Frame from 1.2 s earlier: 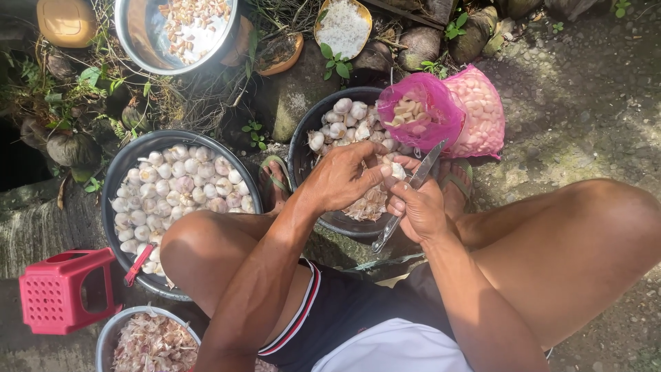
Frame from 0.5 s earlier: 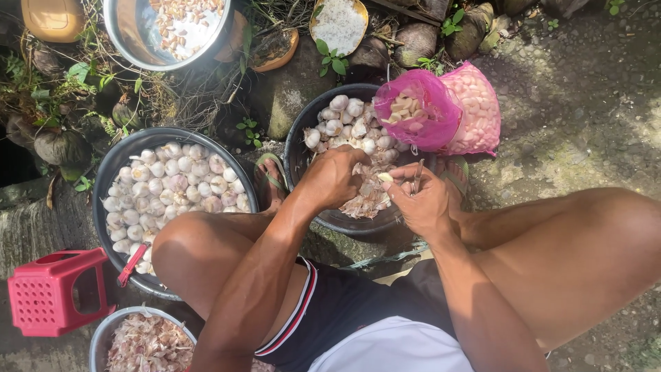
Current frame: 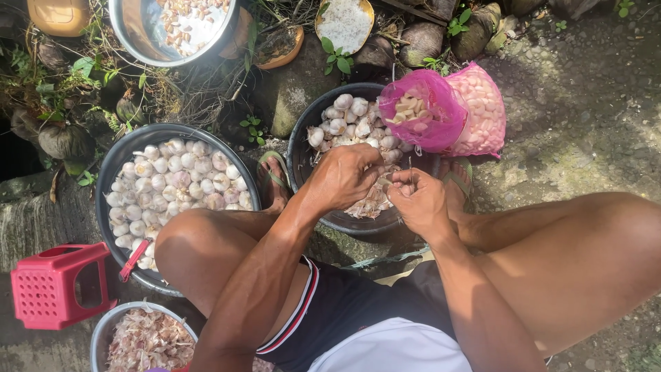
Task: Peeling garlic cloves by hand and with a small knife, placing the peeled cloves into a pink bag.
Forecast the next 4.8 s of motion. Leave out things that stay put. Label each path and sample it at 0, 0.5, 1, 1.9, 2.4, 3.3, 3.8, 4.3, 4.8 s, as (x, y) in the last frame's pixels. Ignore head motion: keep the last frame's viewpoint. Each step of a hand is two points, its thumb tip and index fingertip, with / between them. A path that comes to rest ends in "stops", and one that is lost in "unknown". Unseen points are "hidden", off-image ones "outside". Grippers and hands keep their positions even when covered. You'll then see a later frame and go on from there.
small steel knife: (407, 189) (423, 152) (438, 172) (415, 178) (418, 182) (415, 184) (402, 176) stops
partial garlic bulb: (358, 161) (353, 155) (393, 159) (401, 180) (364, 155) (380, 154) (383, 156) (386, 156) (398, 168)
left hand: (374, 165)/(376, 171) (358, 161)/(359, 148) (386, 166)/(388, 137) (401, 166)/(396, 166) (354, 126)/(363, 142) (383, 156)/(386, 149) (382, 154)/(387, 158) (384, 159)/(389, 161) (402, 170)/(403, 177)
right hand: (389, 191)/(391, 181) (402, 146)/(411, 134) (399, 176)/(409, 152) (393, 193)/(389, 179) (396, 178)/(395, 162) (418, 167)/(403, 143) (400, 175)/(393, 149) (400, 175)/(397, 157) (405, 174)/(407, 172)

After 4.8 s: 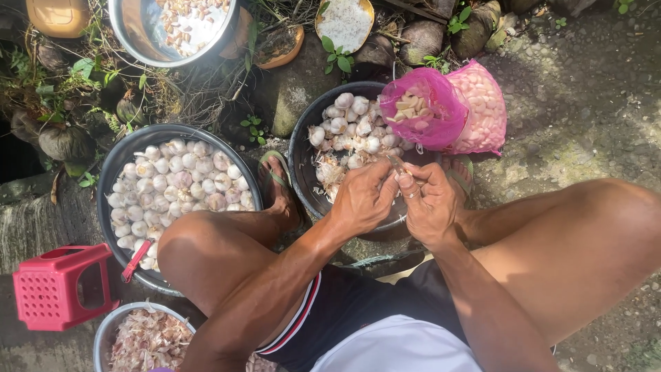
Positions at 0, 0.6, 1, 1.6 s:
small steel knife: (405, 178) (413, 191) (415, 188) (422, 185)
partial garlic bulb: (396, 172) (398, 171) (381, 181) (371, 179)
left hand: (400, 174)/(400, 180) (390, 169)/(398, 160) (384, 194)/(386, 177) (386, 186)/(387, 166)
right hand: (403, 177)/(405, 175) (416, 164)/(417, 175) (417, 163)/(418, 177) (400, 171)/(403, 181)

